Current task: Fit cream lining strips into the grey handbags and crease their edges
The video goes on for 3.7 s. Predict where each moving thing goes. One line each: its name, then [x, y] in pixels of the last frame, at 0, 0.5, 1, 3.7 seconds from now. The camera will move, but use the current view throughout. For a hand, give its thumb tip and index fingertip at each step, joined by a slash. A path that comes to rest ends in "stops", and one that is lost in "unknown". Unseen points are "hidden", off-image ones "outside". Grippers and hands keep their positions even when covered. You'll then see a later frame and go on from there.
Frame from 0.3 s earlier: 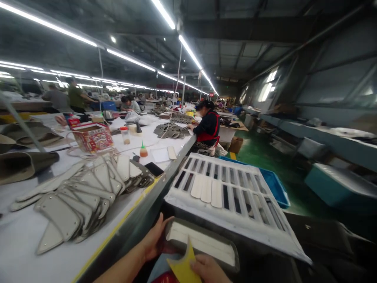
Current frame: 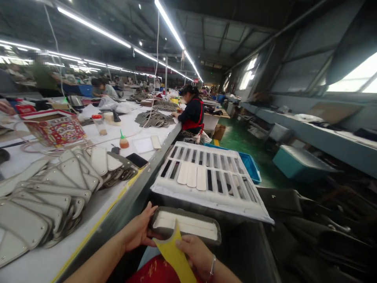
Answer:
flat yellow creasing tool: [175, 255] [175, 252] [154, 257] hidden
left hand: [151, 205]/[161, 207] [157, 198]/[169, 204] [148, 201]/[163, 204] [172, 197]/[170, 201]
right hand: [176, 240]/[172, 250] [174, 232]/[172, 246] [157, 233]/[156, 245] unknown

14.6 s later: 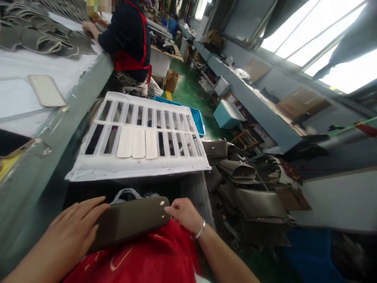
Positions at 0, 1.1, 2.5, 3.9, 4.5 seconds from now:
grey studded base panel with cream backing: [125, 222] [116, 225] [122, 219] [111, 220] [121, 220]
right hand: [166, 208]/[171, 214] [168, 209]/[172, 214] [166, 203]/[172, 206] [62, 262]/[70, 213] [128, 222]/[136, 194]

